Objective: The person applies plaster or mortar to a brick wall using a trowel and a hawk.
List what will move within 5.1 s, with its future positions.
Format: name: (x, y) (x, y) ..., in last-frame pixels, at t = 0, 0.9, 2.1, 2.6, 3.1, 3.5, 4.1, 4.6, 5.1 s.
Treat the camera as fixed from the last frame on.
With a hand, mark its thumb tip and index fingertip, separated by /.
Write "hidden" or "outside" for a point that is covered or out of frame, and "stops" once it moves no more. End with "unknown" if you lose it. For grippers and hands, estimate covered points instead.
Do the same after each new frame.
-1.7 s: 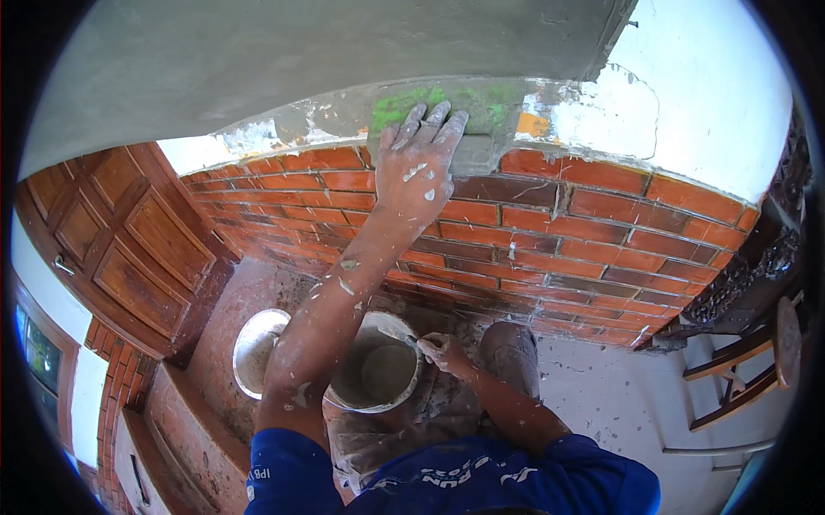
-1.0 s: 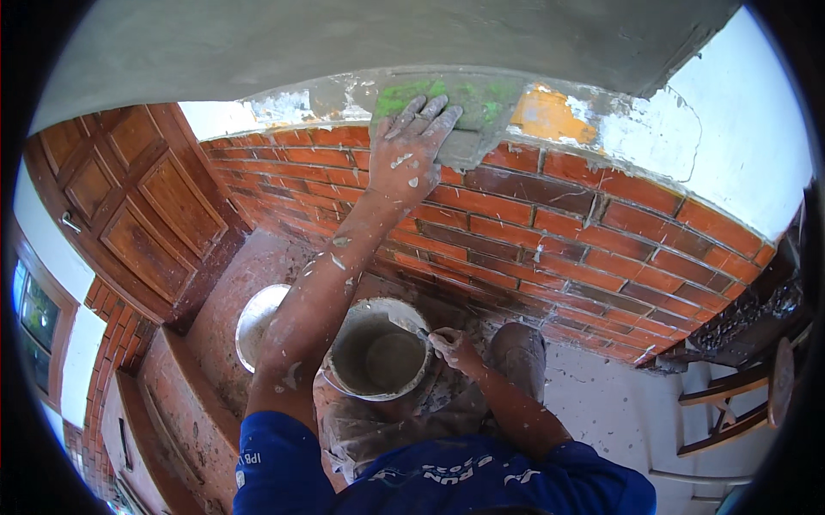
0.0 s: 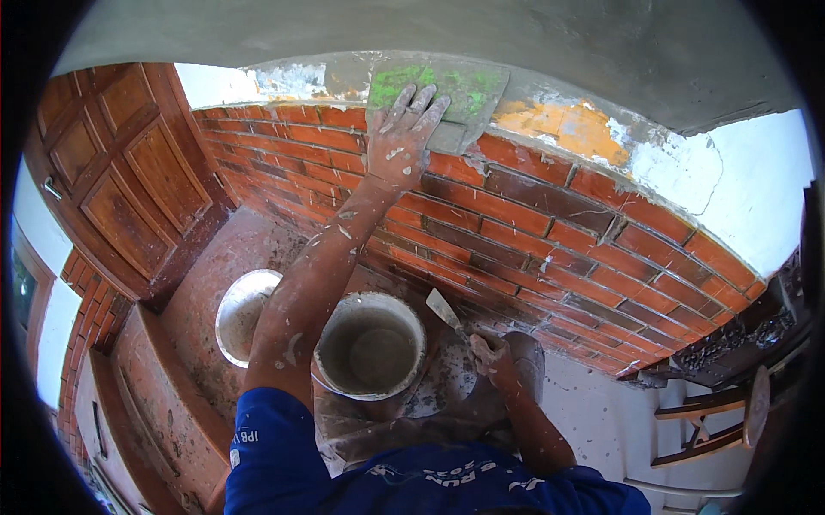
green plastering float: (438, 106) (434, 141) (384, 307) (365, 334) (371, 337) (366, 344) (364, 349) (366, 348) (377, 339)
metal putty knife: (450, 318) (455, 317) (485, 119) (499, 111) (524, 91) (569, 115) (557, 116) (562, 105) (473, 96)
left hand: (421, 140)/(446, 100) (411, 168)/(434, 129) (390, 343)/(384, 312) (372, 362)/(365, 336) (376, 368)/(368, 341) (369, 374)/(361, 350) (370, 379)/(361, 352) (369, 375)/(360, 351) (380, 369)/(371, 340)
right hand: (473, 340)/(469, 343) (477, 340)/(473, 339) (509, 137)/(514, 137) (528, 118)/(539, 118) (551, 97)/(565, 101) (596, 125)/(599, 125) (567, 121)/(585, 125) (587, 118)/(595, 114) (500, 104)/(514, 104)

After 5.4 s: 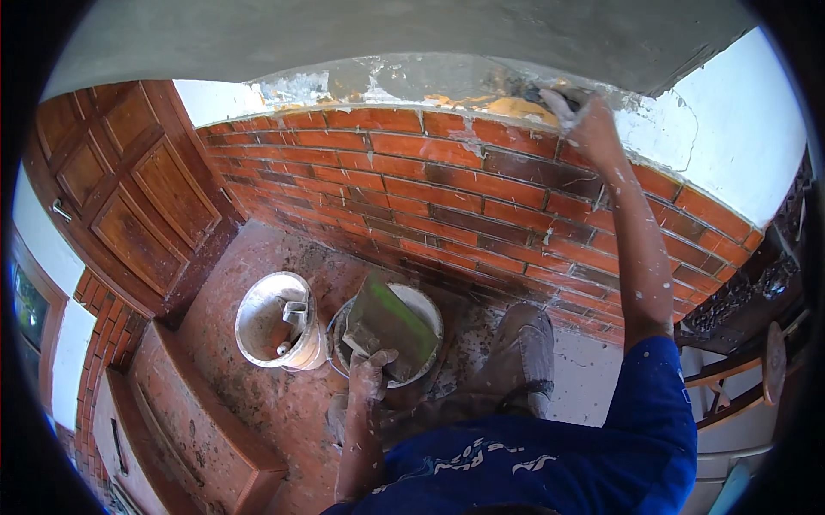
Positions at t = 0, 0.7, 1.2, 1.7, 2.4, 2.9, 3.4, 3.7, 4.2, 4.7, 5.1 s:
green plastering float: (391, 327) (391, 332) (407, 322) (387, 335) (376, 335) (374, 328) (381, 329) (403, 306) (369, 307) (388, 314) (389, 337)
metal putty knife: (523, 90) (511, 88) (474, 101) (433, 98) (409, 92) (409, 82) (523, 104) (435, 259) (500, 270) (431, 241) (449, 84)
left hand: (394, 355)/(383, 329) (395, 357)/(386, 331) (408, 349)/(400, 322) (390, 362)/(382, 339) (380, 362)/(373, 343) (379, 355)/(369, 332) (382, 350)/(377, 329) (375, 326)/(385, 293) (353, 333)/(352, 300) (389, 346)/(384, 323) (394, 368)/(389, 346)
right hand: (545, 98)/(559, 99) (539, 94)/(552, 97) (506, 109)/(516, 111) (465, 111)/(478, 101) (441, 100)/(450, 94) (434, 93)/(448, 90) (550, 125)/(555, 123) (481, 238)/(476, 248) (529, 288)/(530, 276) (472, 265)/(475, 242) (472, 96)/(480, 94)

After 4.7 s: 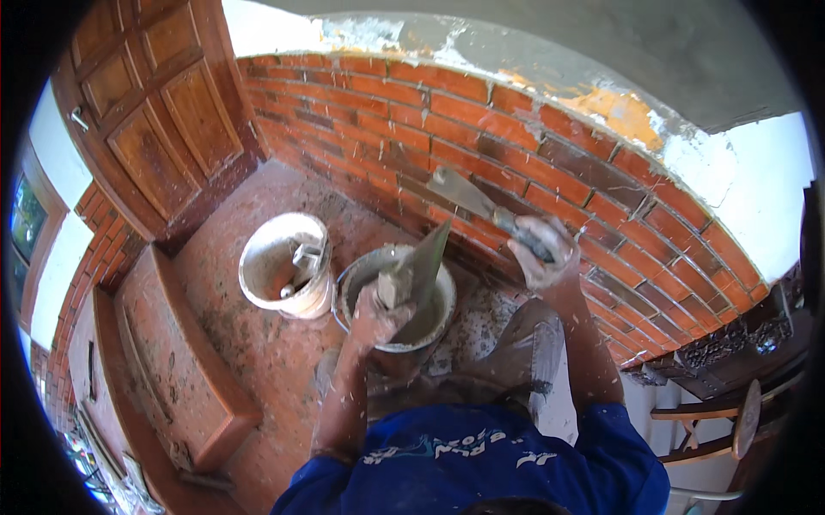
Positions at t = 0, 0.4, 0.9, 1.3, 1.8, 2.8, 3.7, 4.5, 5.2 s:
green plastering float: (415, 273) (408, 297) (405, 295) (402, 301) (398, 305) (446, 94) (483, 49) (426, 59) (518, 68)
metal putty knife: (481, 206) (525, 63) (504, 52) (578, 81) (634, 130) (483, 265) (440, 301) (447, 297) (441, 301)
left hand: (410, 306)/(408, 281) (407, 330)/(405, 306) (405, 326)/(400, 301) (403, 327)/(399, 307) (395, 330)/(392, 308) (428, 76)/(426, 66) (462, 23)/(467, 22) (403, 40)/(408, 39) (485, 103)/(534, 68)
right hand: (515, 239)/(524, 217) (546, 81)/(552, 81) (521, 63)/(535, 66) (601, 95)/(610, 98) (655, 153)/(654, 149) (503, 290)/(505, 287) (458, 312)/(462, 307) stops

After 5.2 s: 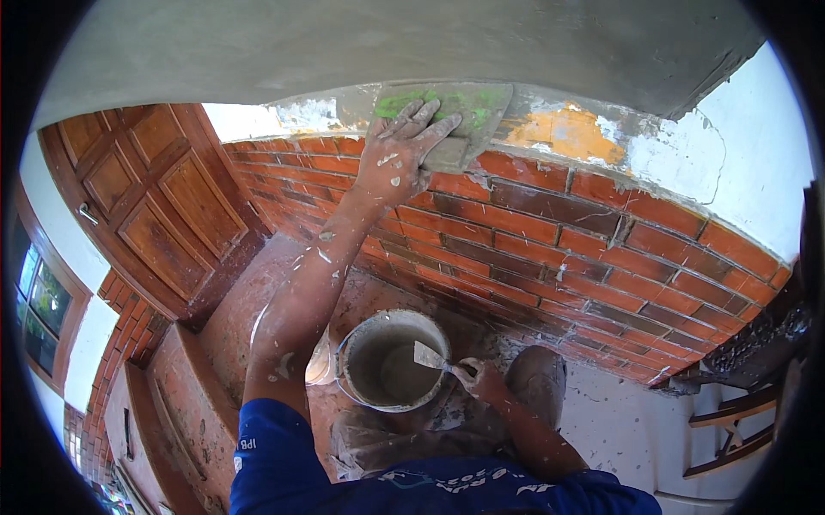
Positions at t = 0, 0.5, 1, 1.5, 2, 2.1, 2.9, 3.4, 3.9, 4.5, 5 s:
green plastering float: (441, 121) (445, 137) (471, 129) (461, 122) (450, 127) (442, 117) (361, 266) (391, 344) (371, 352) (371, 282) (463, 127)
metal putty knife: (436, 360) (434, 362) (434, 362) (433, 361) (429, 363) (430, 365) (445, 276) (494, 118) (538, 138) (601, 173) (462, 341)
left hand: (420, 168)/(455, 117) (429, 183)/(463, 131) (453, 170)/(493, 120) (442, 165)/(477, 118) (431, 181)/(467, 133) (428, 167)/(459, 118) (354, 304)/(357, 263) (393, 373)/(389, 346) (375, 381)/(367, 346) (381, 320)/(366, 286) (446, 172)/(483, 125)
right hand: (455, 369)/(462, 363) (454, 372)/(461, 366) (452, 369)/(458, 364) (451, 370)/(457, 365) (449, 370)/(455, 365) (448, 371)/(453, 367) (479, 308)/(477, 292) (518, 146)/(531, 134) (561, 148)/(570, 141) (629, 214)/(630, 200) (476, 358)/(482, 345)

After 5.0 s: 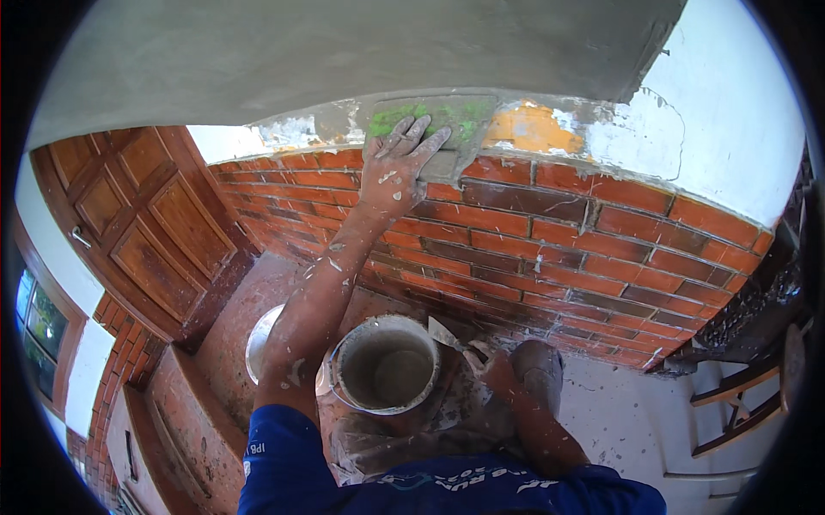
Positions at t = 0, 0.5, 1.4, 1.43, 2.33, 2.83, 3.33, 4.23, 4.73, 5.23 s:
green plastering float: (431, 133) (433, 151) (343, 252) (339, 266) (371, 389) (368, 387) (348, 372) (353, 340) (303, 343) (334, 357)
metal putty knife: (450, 340) (447, 342) (464, 319) (463, 316) (387, 353) (439, 335) (445, 359) (442, 328) (377, 345) (315, 224)
left hand: (418, 176)/(448, 129) (418, 197)/(447, 151) (345, 278)/(338, 251) (337, 289)/(332, 263) (347, 402)/(361, 380) (346, 406)/(362, 381) (328, 396)/(327, 366) (329, 358)/(329, 332) (292, 364)/(292, 337) (336, 383)/(332, 355)
right hand: (465, 355)/(470, 342) (461, 353)/(467, 342) (488, 342)/(492, 331) (487, 342)/(491, 329) (423, 340)/(415, 342) (465, 345)/(462, 335) (457, 374)/(456, 357) (465, 355)/(464, 346) (416, 368)/(406, 348) (344, 249)/(337, 228)

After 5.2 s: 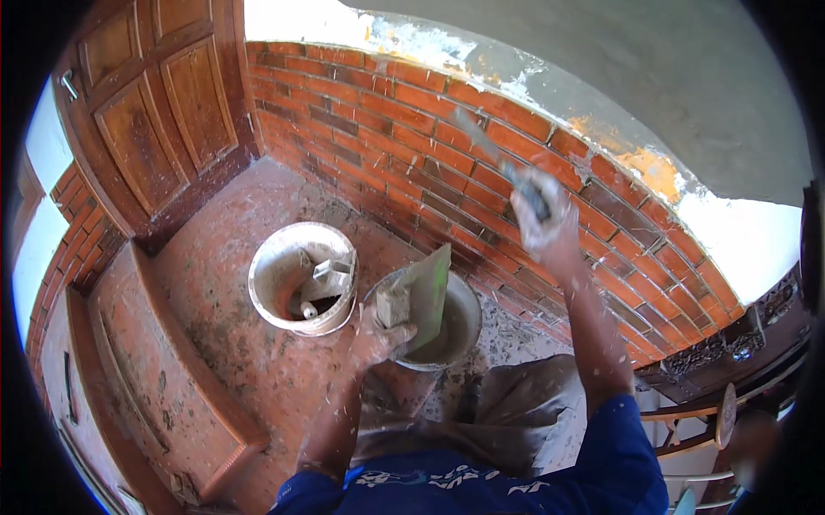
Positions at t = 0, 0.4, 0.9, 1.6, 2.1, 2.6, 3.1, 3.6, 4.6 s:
green plastering float: (416, 301) (406, 318) (410, 322) (414, 325) (416, 327) (415, 313) (382, 326) (376, 369) (386, 331)
metal putty knife: (495, 157) (538, 86) (544, 83) (579, 106) (515, 80) (537, 183) (480, 299) (470, 294) (449, 283)
left hand: (414, 331)/(412, 298) (407, 347)/(402, 318) (409, 351)/(405, 323) (412, 351)/(408, 328) (414, 352)/(411, 330) (390, 329)/(406, 305) (353, 342)/(361, 311) (353, 379)/(357, 356) (361, 341)/(368, 317)
right hand: (520, 195)/(527, 173) (557, 97)/(557, 97) (552, 94)/(555, 91) (598, 119)/(599, 116) (532, 94)/(541, 94) (572, 206)/(561, 205) (510, 295)/(505, 294) (418, 328)/(416, 325) (490, 282)/(478, 279)

